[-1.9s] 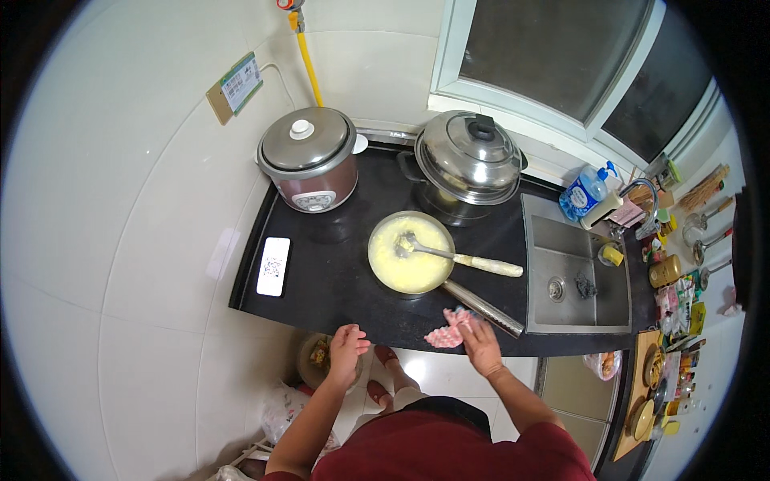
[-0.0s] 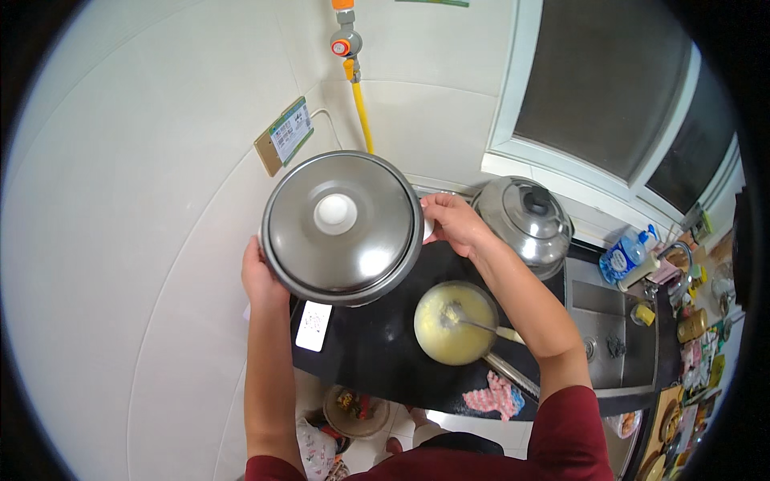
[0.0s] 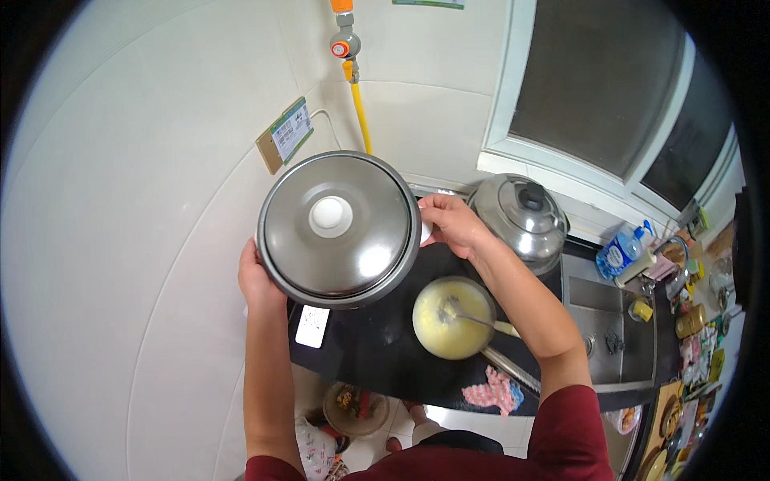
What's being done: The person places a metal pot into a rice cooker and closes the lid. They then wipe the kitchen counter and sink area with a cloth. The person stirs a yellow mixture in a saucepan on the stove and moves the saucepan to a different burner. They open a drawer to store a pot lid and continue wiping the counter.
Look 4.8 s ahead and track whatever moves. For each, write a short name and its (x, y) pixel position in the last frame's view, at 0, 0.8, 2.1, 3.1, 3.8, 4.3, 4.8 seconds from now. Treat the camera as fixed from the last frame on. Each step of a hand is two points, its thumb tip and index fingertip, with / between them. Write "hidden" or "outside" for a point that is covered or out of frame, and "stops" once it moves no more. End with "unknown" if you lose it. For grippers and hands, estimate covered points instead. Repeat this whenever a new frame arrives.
rice cooker with steel lid: (338, 230) (381, 456) (445, 436) (445, 436) (446, 441) (441, 448) (440, 448)
round trash bin with scraps: (355, 408) (355, 408) (355, 408) (376, 449) (376, 459) stops
left hand: (252, 239)/(267, 231) (296, 439)/(304, 424) (371, 434)/(369, 435) (388, 473)/(383, 471) (362, 410)/(358, 402) (373, 369)/(371, 361) (365, 380)/(365, 379)
right hand: (416, 208)/(412, 211) (429, 466)/(424, 444) (473, 447)/(470, 442) (473, 444)/(470, 439) (475, 450)/(472, 445) (469, 458)/(468, 453) (469, 459)/(467, 455)

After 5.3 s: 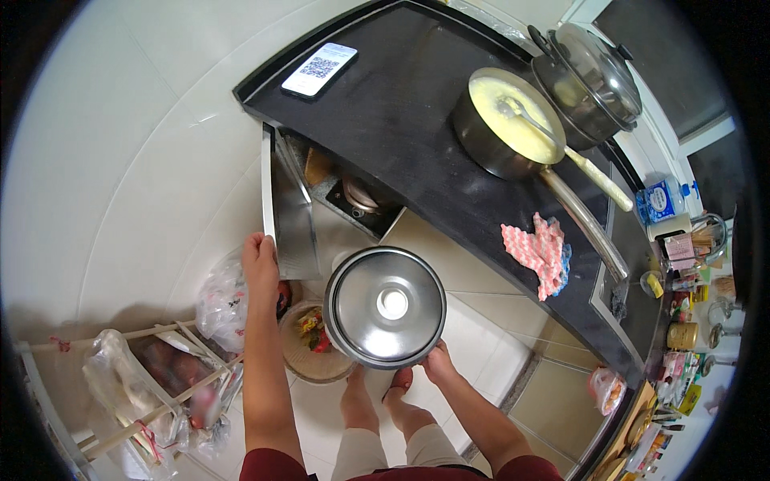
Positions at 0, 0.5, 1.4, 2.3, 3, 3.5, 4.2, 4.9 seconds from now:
rice cooker with steel lid: (385, 308) (348, 260) (347, 188) (354, 184) (340, 172) stops
beige cabinet door: (285, 210) (266, 208) (252, 196) (247, 186) (227, 194) (219, 188) (219, 183) (265, 167)
round wooden board: (318, 166) (318, 166) (318, 166) (318, 166) (318, 166) (304, 162) (307, 161) (304, 153)
left hand: (267, 236)/(272, 240) (237, 241)/(241, 246) (232, 246)/(236, 253) (233, 247)/(238, 254) (233, 245)/(239, 253) (235, 247)/(241, 254) (239, 247)/(245, 255) (322, 231)/(328, 242)
right hand: (419, 341)/(415, 340) (384, 294)/(381, 291) (381, 203)/(385, 204) (393, 174)/(395, 175) (313, 200)/(310, 184) (325, 148)/(329, 131) (327, 167)/(326, 147) (366, 308)/(368, 289)

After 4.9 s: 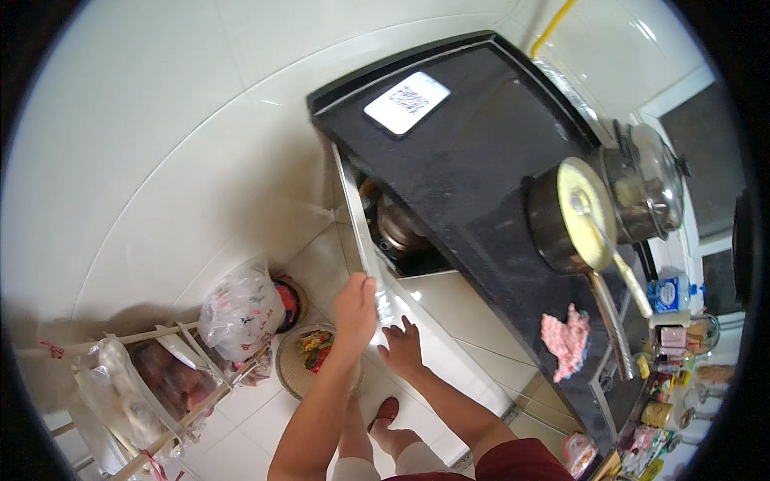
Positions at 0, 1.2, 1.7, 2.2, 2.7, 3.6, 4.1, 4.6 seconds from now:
pink and blue cloth: (565, 340) (542, 316) (476, 230) (489, 242) (484, 237) (556, 319) (582, 382) (572, 423)
beige cabinet door: (362, 234) (376, 222) stops
left hand: (369, 279)/(371, 290) (382, 319)/(389, 318) (332, 344)/(342, 344) (345, 345)/(354, 345) (369, 329)/(376, 330) (478, 305)/(476, 306) (532, 363)/(527, 366) (563, 340)/(556, 351)
right hand: (381, 348)/(386, 330) (532, 334)/(550, 307) (456, 258)/(459, 219) (469, 272)/(466, 238) (456, 266)/(460, 231) (534, 335)/(557, 303) (563, 394)/(590, 378) (575, 420)/(573, 428)

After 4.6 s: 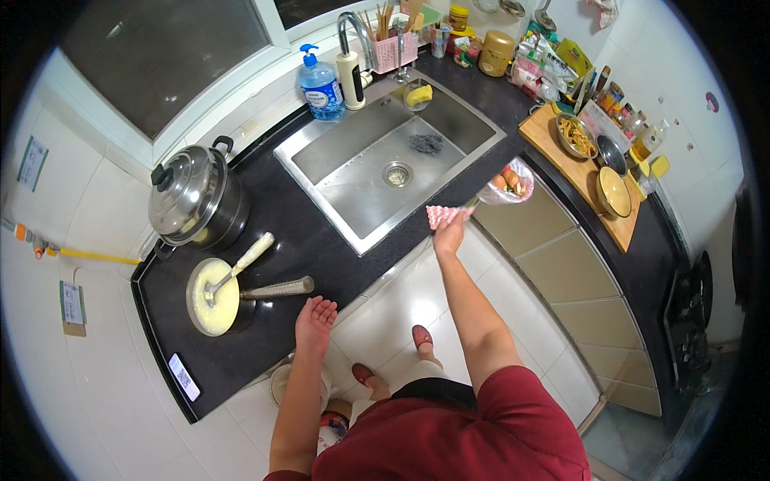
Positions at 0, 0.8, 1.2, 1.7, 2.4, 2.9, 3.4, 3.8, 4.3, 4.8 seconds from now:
pink and blue cloth: (448, 216) (365, 289) (340, 254) (296, 270) (302, 280) stops
saucepan of yellow mixture: (214, 297) (214, 299) (214, 303) (216, 302) (214, 303) (221, 302) (343, 278) (562, 264) (661, 270) (664, 262)
ladle with cream handle: (236, 269) (237, 271) (244, 296) (246, 300) (246, 302) (260, 306) (396, 292) (576, 291) (657, 302) (660, 289)
left hand: (307, 301)/(320, 299) (279, 287)/(289, 287) (280, 335)/(286, 336) (262, 339)/(272, 341) (269, 322)/(273, 333) (287, 333)/(288, 342) (403, 330)/(402, 341) (553, 328)/(548, 335) (633, 327)/(628, 330) (643, 308)/(641, 308)
right hand: (445, 214)/(460, 208) (368, 291)/(370, 273) (333, 261)/(327, 240) (312, 297)/(308, 277) (277, 370)/(283, 362) (295, 383)/(297, 369) (411, 391)/(405, 368) (552, 379)/(548, 351) (632, 354)/(631, 349) (638, 322)/(637, 319)

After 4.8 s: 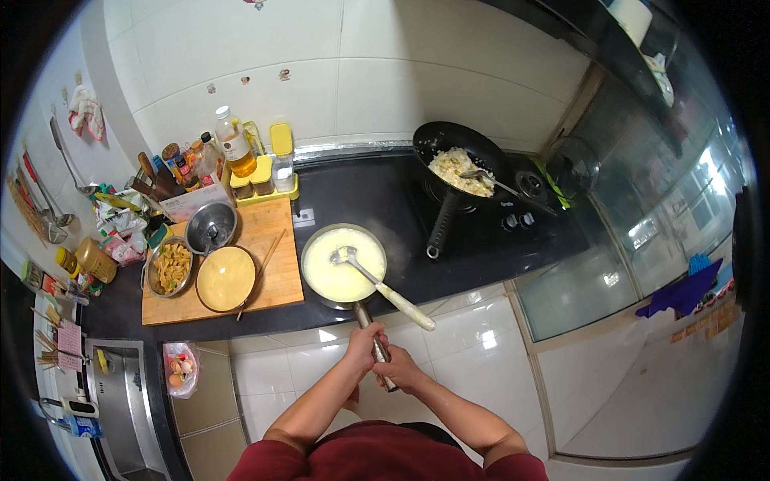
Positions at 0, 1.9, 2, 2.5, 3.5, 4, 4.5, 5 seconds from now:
saucepan of yellow mixture: (344, 265) (333, 230) stops
ladle with cream handle: (380, 286) (372, 241) stops
yellow seasoning box lid: (280, 138) (280, 138) (280, 138) (283, 139) (280, 165) stops
metal spoon: (208, 239) (208, 239) (208, 239) (208, 239) (208, 239) (211, 249) (222, 236) (233, 276)
left hand: (383, 325)/(378, 330) (264, 280)/(273, 281) (251, 281)/(259, 282) (208, 302)/(211, 301) (208, 303)/(210, 302) (199, 300)/(202, 299) (196, 305)/(199, 306) (201, 300)/(204, 300)
right hand: (374, 367)/(374, 359) (284, 246)/(296, 235) (277, 203)/(289, 193) (274, 137)/(293, 130) (292, 131)/(301, 136) (214, 249)/(220, 240) (238, 242)/(239, 236) (249, 257)/(251, 251)

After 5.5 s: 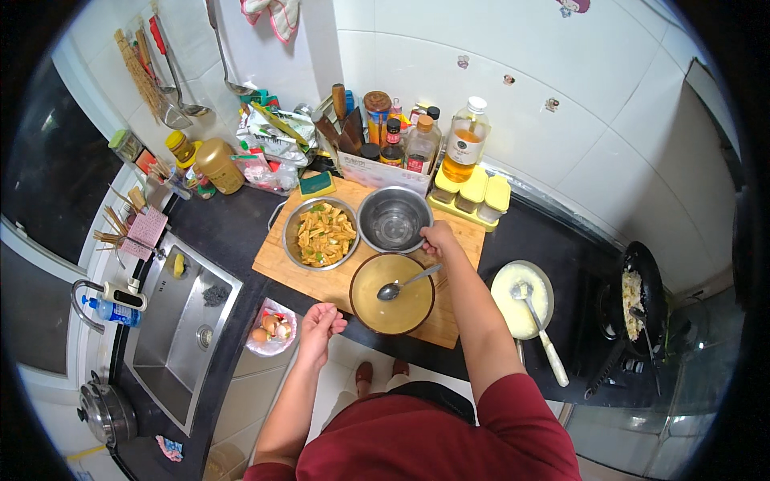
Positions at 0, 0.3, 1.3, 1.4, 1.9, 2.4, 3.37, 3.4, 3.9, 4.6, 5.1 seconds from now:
pink and blue cloth: (170, 449) (170, 449) (170, 449) (170, 449) (170, 449) (169, 441) (198, 428) (199, 426) (220, 371) (232, 265) (190, 228)
empty steel bowl: (395, 220) (414, 207) (187, 313) (177, 326) (168, 334) (180, 382) (206, 365) (211, 365) (268, 352) (267, 294) (246, 271)
left hand: (332, 308)/(334, 307) (338, 305)/(341, 305) (176, 318)/(173, 310) (161, 327)/(155, 316) (181, 394)/(171, 386) (190, 442)/(169, 436) (210, 432)/(196, 419) (211, 429)/(197, 416) (223, 371)/(216, 359) (247, 276)/(247, 259) (195, 232)/(194, 221)
right hand: (420, 233)/(423, 236) (444, 224)/(444, 219) (217, 309)/(206, 295) (202, 320)/(189, 304) (197, 336)/(184, 322) (202, 382)/(198, 368) (231, 383)/(234, 368) (235, 383)/(238, 367) (295, 372)/(298, 355) (291, 321)/(295, 312) (270, 300)/(274, 295)

